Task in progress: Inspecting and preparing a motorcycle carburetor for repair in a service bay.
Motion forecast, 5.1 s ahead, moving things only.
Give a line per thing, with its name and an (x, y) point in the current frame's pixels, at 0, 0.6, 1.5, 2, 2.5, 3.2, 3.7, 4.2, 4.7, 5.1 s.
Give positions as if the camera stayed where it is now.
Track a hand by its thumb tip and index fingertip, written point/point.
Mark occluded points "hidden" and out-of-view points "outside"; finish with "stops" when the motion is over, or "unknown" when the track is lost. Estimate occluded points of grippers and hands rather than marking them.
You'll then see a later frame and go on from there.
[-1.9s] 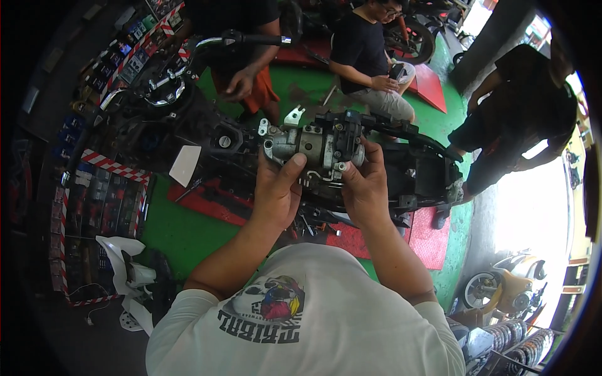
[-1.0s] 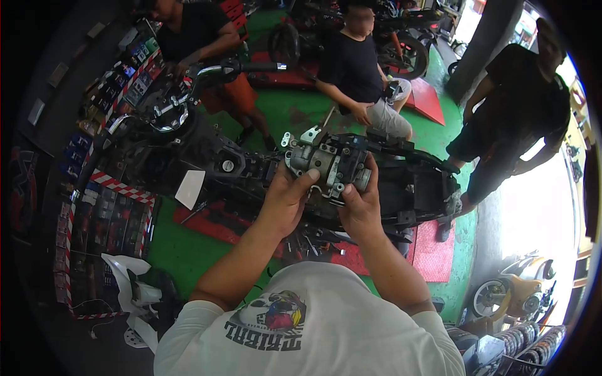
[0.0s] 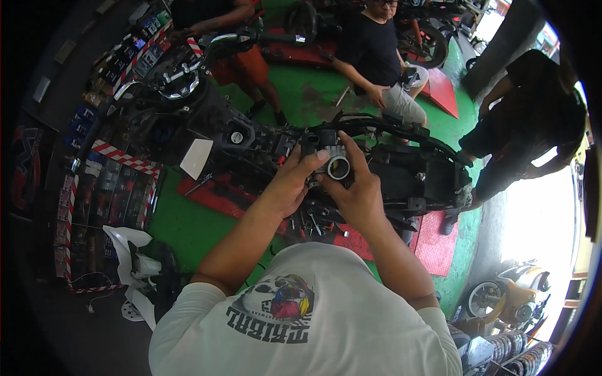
metal carburetor (throttle body): (327, 160) (315, 172) (320, 184) (319, 185) (319, 187) (317, 181) (305, 186) (238, 214) (247, 246) (259, 253)
left hand: (321, 152)/(328, 139) (300, 158)/(311, 135) (312, 166)/(331, 161) (311, 170)/(329, 163) (310, 171)/(319, 152) (319, 178)/(322, 147) (297, 185)/(302, 157) (233, 215)/(234, 197) (245, 246)/(237, 234) (261, 253)/(249, 246)
right hand: (323, 179)/(344, 133) (331, 198)/(346, 141) (334, 229)/(337, 152) (333, 232)/(338, 154) (334, 231)/(338, 153) (337, 225)/(336, 150) (330, 232)/(331, 158) (329, 236)/(333, 220) (325, 265)/(327, 259) (325, 253)/(326, 246)

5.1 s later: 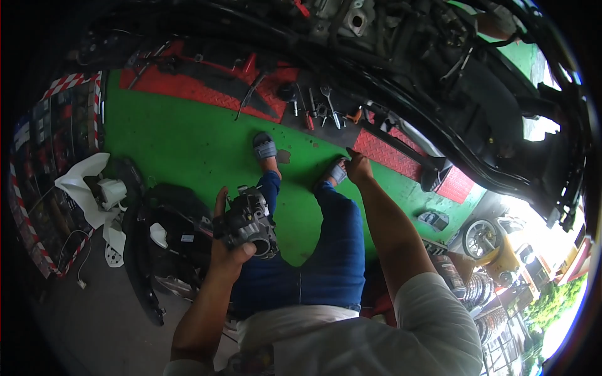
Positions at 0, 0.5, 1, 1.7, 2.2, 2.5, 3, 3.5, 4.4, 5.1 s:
metal carburetor (throttle body): (247, 224) (240, 187) (245, 191) (247, 194) (249, 197) (241, 200) (226, 240) (182, 245) (139, 197) (373, 334)
small thin metal tool bit: hidden hidden hidden hidden hidden hidden (328, 233) (411, 252) hidden hidden
left hand: (255, 246)/(224, 191) (246, 201)/(223, 166) (248, 206)/(228, 169) (252, 211)/(232, 171) (251, 213)/(231, 175) (249, 219)/(230, 173) (218, 266)/(216, 188) (152, 279)/(172, 157) (98, 182)/(136, 175) outside/(417, 271)
right hand: (347, 161)/(347, 149) (345, 124)/(346, 117) (348, 127)/(347, 116) (346, 122)/(348, 115) (349, 123)/(347, 118) (348, 125)/(349, 122) (334, 228)/(323, 226) (413, 260)/(414, 251) unknown

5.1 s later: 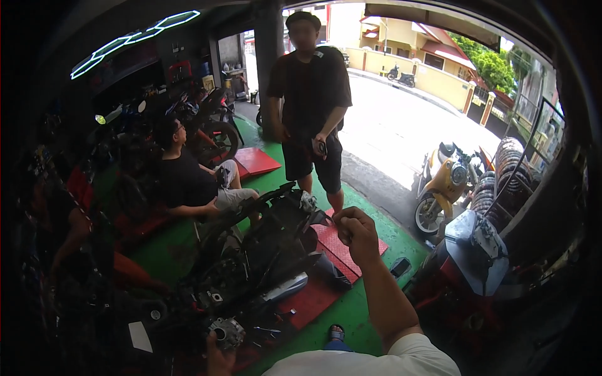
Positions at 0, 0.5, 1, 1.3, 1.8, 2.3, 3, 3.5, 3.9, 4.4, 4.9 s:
metal carburetor (throttle body): (226, 333) (257, 274) (298, 241) (319, 225) (359, 209) (355, 208) (352, 214) (352, 213) (355, 213) stops
small thin metal tool bit: (337, 219) (371, 242) hidden hidden hidden hidden hidden hidden hidden hidden hidden
left hand: (209, 332)/(220, 321) (238, 273)/(247, 262) (284, 235)/(295, 234) (309, 219)/(317, 221) (352, 203)/(352, 205) (348, 202)/(348, 203) (345, 207)/(346, 208) (346, 208)/(345, 208) (349, 208)/(347, 208) stops
right hand: (343, 222)/(337, 223) (376, 237)/(372, 240) (380, 300)/(377, 302) (390, 272)/(389, 274) (410, 215)/(409, 219) (418, 181)/(418, 186) (468, 158)/(466, 156) (469, 152)/(468, 152) (464, 154)/(460, 156) (458, 157)/(454, 157) (454, 159)/(449, 158)

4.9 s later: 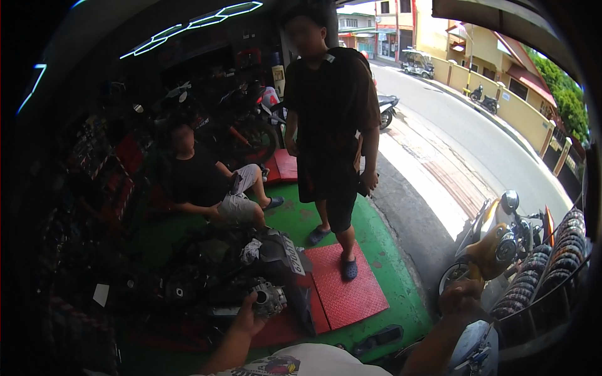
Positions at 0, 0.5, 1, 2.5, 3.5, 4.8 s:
right hand: (459, 285)/(450, 281) (453, 282)/(444, 275) (444, 283)/(435, 272) (362, 318)/(357, 316) (363, 316)/(360, 314) (357, 319)/(353, 317)

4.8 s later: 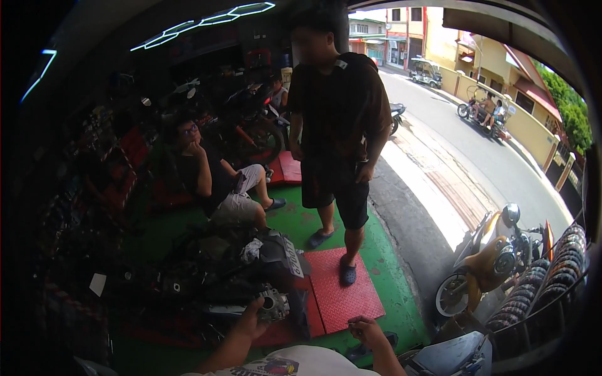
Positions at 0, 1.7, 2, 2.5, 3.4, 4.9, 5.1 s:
metal carburetor (throttle body): (273, 305) (273, 306) (274, 307) (277, 306) (278, 308) (165, 364) (158, 358)
left hand: (260, 298)/(272, 289) (262, 300)/(275, 294) (262, 301)/(276, 294) (264, 300)/(278, 294) (266, 302)/(278, 296) (152, 361)/(165, 352) (144, 355)/(157, 346)
right hand: (353, 325)/(350, 322) (354, 327)/(351, 324) (353, 327)/(350, 325) (354, 327)/(350, 326) (353, 328)/(349, 327) (219, 345)/(209, 339) (189, 343)/(187, 341)

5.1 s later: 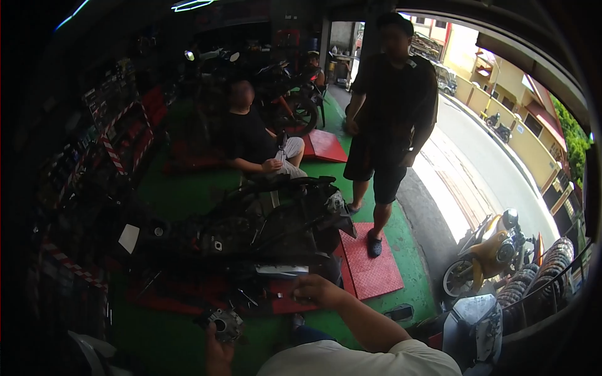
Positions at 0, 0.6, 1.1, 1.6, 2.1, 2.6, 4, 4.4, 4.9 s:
metal carburetor (throttle body): (224, 325) (214, 260) (182, 239) (177, 246) (181, 252) (180, 242) stops
small thin metal tool bit: hidden (235, 239) (191, 231) hidden hidden hidden hidden hidden hidden
left hand: (208, 324)/(218, 312) (198, 254)/(213, 250) (177, 238)/(182, 227) (173, 246)/(177, 233) (174, 242)/(187, 243) (173, 233)/(186, 237) (174, 223)/(189, 231) stops
right hand: (296, 292)/(290, 291) (241, 241)/(235, 236) (194, 232)/(195, 228) (183, 240)/(186, 237) (186, 240)/(187, 236) (183, 232)/(184, 228) (186, 227)/(188, 221) (187, 230)/(189, 224) (185, 230)/(187, 226)

